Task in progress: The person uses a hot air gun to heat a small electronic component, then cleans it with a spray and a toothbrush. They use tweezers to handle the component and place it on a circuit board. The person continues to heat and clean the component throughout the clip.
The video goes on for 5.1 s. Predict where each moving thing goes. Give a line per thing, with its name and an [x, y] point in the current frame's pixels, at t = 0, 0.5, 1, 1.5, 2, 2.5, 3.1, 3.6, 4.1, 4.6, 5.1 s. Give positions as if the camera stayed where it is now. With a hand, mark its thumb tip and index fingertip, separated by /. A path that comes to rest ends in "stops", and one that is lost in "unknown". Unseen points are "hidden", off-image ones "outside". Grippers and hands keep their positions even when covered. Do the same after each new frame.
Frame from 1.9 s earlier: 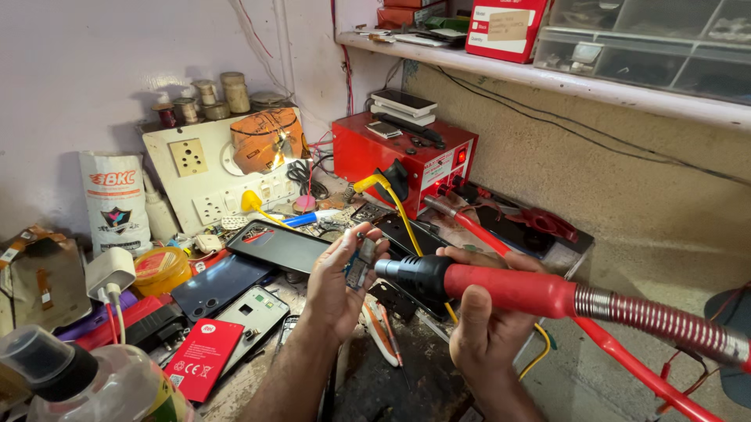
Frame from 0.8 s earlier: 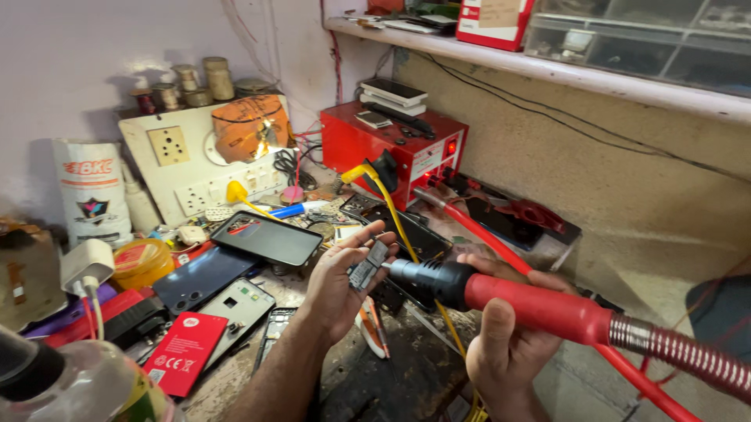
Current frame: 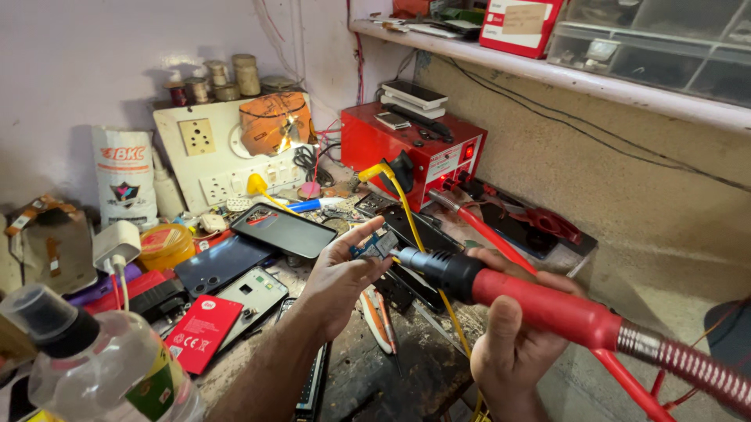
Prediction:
red hot air gun: [526, 300] [484, 325] [472, 316] [476, 313] [475, 313] [470, 317] [477, 313] [475, 307] [469, 312] [469, 322] [479, 324]
small blue circuit board: [375, 246] [356, 273] stops
left hand: [378, 265]/[384, 223] [333, 261]/[361, 249] [337, 266]/[361, 241] [337, 265]/[358, 245] [338, 271]/[356, 243] [341, 272]/[359, 244] [341, 272]/[357, 243] [339, 273]/[354, 245] [326, 259]/[362, 250] [334, 266]/[362, 250] [334, 266]/[359, 246]
right hand: [504, 305]/[539, 280] [459, 330]/[500, 302] [455, 322]/[496, 294] [457, 318]/[496, 290] [455, 314]/[497, 289] [448, 320]/[487, 297] [456, 314]/[493, 290] [454, 309]/[490, 285] [447, 314]/[482, 290] [450, 323]/[484, 306] [459, 322]/[493, 301]

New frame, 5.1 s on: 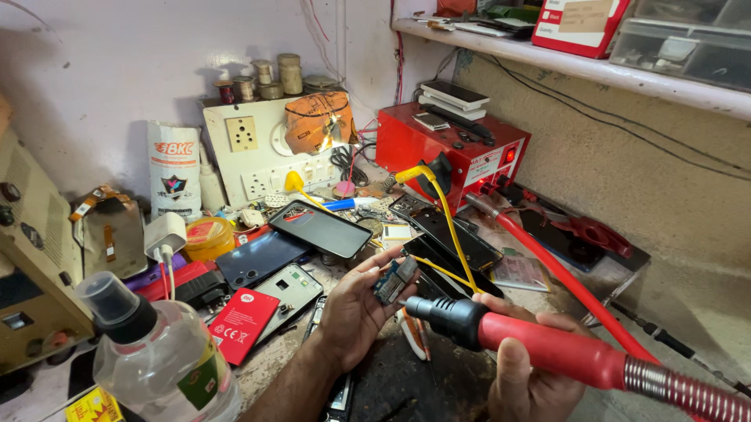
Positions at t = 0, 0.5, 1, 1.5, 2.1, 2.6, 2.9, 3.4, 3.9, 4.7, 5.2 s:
red hot air gun: [530, 342] [546, 326] [539, 304] [529, 297] [532, 308] [541, 315] [540, 314] [537, 315] [512, 309] [501, 293] [509, 288]
left hand: [375, 269]/[399, 251] [389, 283]/[403, 254] [397, 292]/[408, 258] [398, 288]/[402, 256] [399, 287]/[400, 255] [398, 284]/[399, 256] [399, 285]/[401, 258] [380, 271]/[394, 255] [375, 274]/[391, 250] [377, 273]/[385, 252] [394, 292]/[383, 249]
right hand: [510, 339]/[546, 319] [525, 323]/[560, 304] [513, 298]/[552, 284] [501, 291]/[542, 273] [508, 302]/[541, 288] [519, 308]/[554, 293] [516, 307]/[547, 297] [521, 311]/[548, 292] [490, 307]/[522, 286] [477, 290]/[503, 267] [490, 284]/[520, 265]

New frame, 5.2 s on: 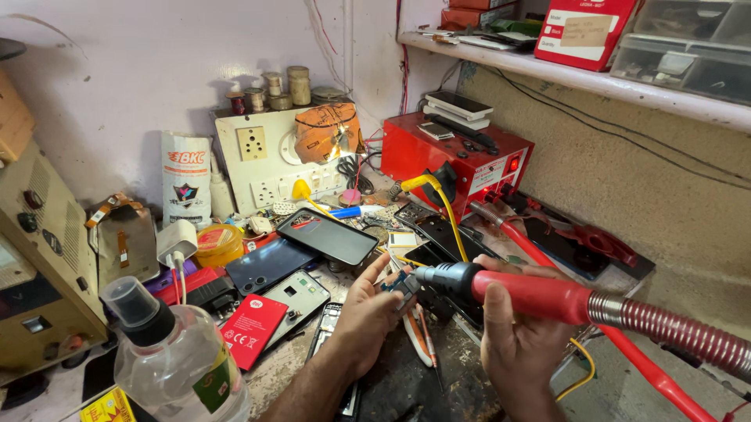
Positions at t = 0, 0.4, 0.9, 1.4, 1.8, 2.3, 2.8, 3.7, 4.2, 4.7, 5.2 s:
red hot air gun: [514, 293] [522, 295] [517, 294] [512, 295] [577, 312] [566, 313] [527, 304] [537, 308] [528, 302] [535, 307] [524, 316]
small blue circuit board: [400, 287] [401, 290] [401, 289] [399, 289] [403, 286] [397, 305] stops
left hand: [400, 297]/[389, 254] [405, 295]/[392, 261] [407, 294]/[392, 261] [407, 294]/[391, 261] [397, 271]/[392, 259] [366, 260]/[411, 271] [366, 257]/[423, 277] [384, 269]/[398, 260] [389, 271]/[390, 261] [383, 270]/[387, 255] [383, 267]/[388, 255]
right hand: [495, 289]/[526, 271] [502, 289]/[526, 273] [494, 287]/[519, 271] [491, 291]/[522, 273] [562, 302]/[585, 293] [550, 306]/[571, 286] [511, 300]/[539, 281] [519, 300]/[547, 283] [514, 298]/[543, 280] [519, 301]/[548, 284] [512, 310]/[535, 293]

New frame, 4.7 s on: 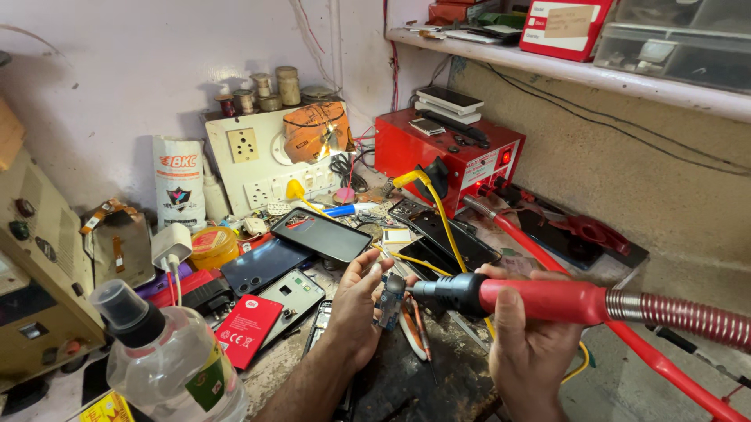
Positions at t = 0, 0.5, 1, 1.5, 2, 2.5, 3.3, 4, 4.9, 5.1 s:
red hot air gun: [524, 299] [514, 308] [510, 320] [487, 313] [479, 300] [485, 291] [495, 316] [490, 298] [519, 325] [537, 323]
small blue circuit board: [390, 301] [388, 301] [385, 311] [377, 313] [374, 313] [375, 311] [378, 318] [380, 314] hidden hidden
left hand: [376, 267]/[380, 252] [376, 264]/[381, 251] [374, 290]/[377, 249] [371, 271]/[378, 249] [363, 262]/[374, 247] [366, 262]/[375, 249] [370, 261]/[384, 249] [369, 260]/[385, 250] [388, 317]/[408, 264] [386, 317]/[407, 276]
right hand: [508, 293]/[537, 275] [501, 302]/[524, 284] [495, 315]/[517, 294] [474, 311]/[493, 289] [464, 297]/[483, 279] [465, 286]/[489, 266] [480, 313]/[501, 289] [472, 293]/[497, 271] [505, 321]/[521, 301] [525, 319]/[542, 296]

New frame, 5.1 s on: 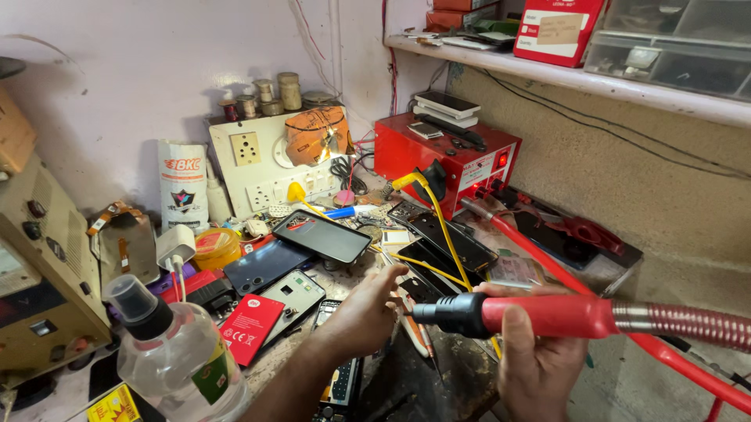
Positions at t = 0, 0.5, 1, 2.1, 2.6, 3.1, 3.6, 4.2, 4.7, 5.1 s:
red hot air gun: [528, 315] [551, 316] [540, 316] [441, 258] [461, 270] [498, 263] [523, 260] [526, 185] [439, 172] [422, 179]
small blue circuit board: hidden [387, 324] [387, 324] [387, 324] [376, 328] [378, 301] [371, 270] [339, 276] [344, 283] [340, 277]
left hand: [385, 313]/[406, 274] [404, 277]/[396, 241] [386, 296]/[401, 261] [345, 254]/[345, 233] [377, 361]/[364, 257] [391, 324]/[378, 253] [342, 254]/[384, 250] [338, 263]/[335, 257] [327, 262]/[327, 266] [324, 258]/[323, 260]
right hand: [516, 311]/[534, 290] [538, 309]/[556, 289] [527, 311]/[548, 291] [419, 258]/[439, 248] [446, 262]/[468, 249] [488, 252]/[505, 238] [509, 251]/[526, 237] [551, 192]/[543, 187] [455, 180]/[451, 182] [446, 226]/[447, 216]

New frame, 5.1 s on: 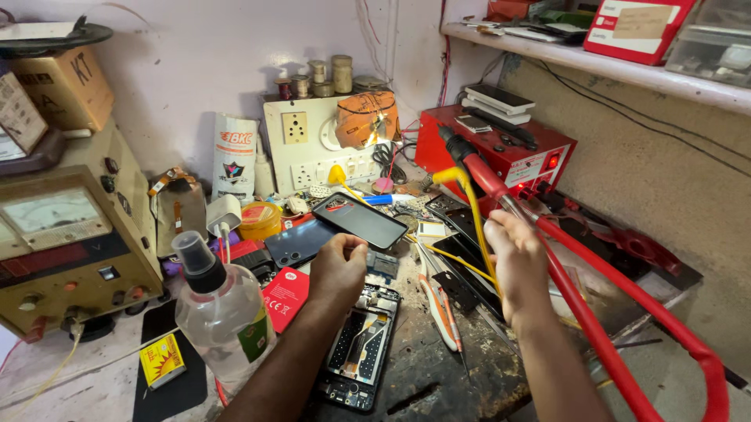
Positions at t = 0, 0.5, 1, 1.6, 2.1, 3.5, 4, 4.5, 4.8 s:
small blue circuit board: [381, 265] [406, 273] [377, 289] [378, 284] stops
opened phone chassis: [359, 346] [359, 346] [359, 346] [359, 346] [368, 333] [380, 325] stops
metal tweezers: hidden hidden hidden hidden hidden hidden hidden [438, 222] [473, 332]
left hand: [365, 245]/[363, 247] [373, 249]/[373, 249] [375, 239]/[379, 226] [425, 334]/[436, 292] [367, 417]/[373, 313] [374, 387]/[369, 363] [382, 374]/[380, 364] [389, 374]/[385, 363] [385, 364]/[385, 369]
right hand: [492, 228]/[493, 217] [419, 280]/[416, 267] [377, 281]/[376, 271] [424, 362]/[426, 348] [508, 325]/[515, 320] [442, 249]/[432, 237] [460, 238]/[453, 228] [446, 242]/[427, 216] [471, 315]/[449, 300]

